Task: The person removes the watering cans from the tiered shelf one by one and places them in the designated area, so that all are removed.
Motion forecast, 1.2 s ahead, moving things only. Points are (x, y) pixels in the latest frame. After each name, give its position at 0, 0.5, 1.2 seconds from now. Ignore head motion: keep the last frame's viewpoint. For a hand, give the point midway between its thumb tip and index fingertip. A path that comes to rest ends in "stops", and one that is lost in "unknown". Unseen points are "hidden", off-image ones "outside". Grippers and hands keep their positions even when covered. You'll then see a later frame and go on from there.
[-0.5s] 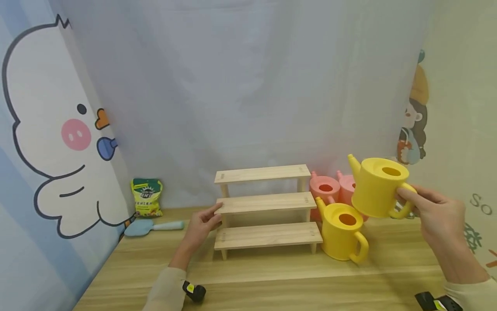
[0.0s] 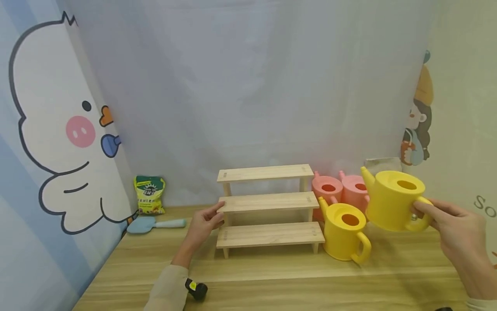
yellow watering can: (394, 201) (389, 214) (380, 225)
right hand: (401, 199) (393, 216) (384, 224)

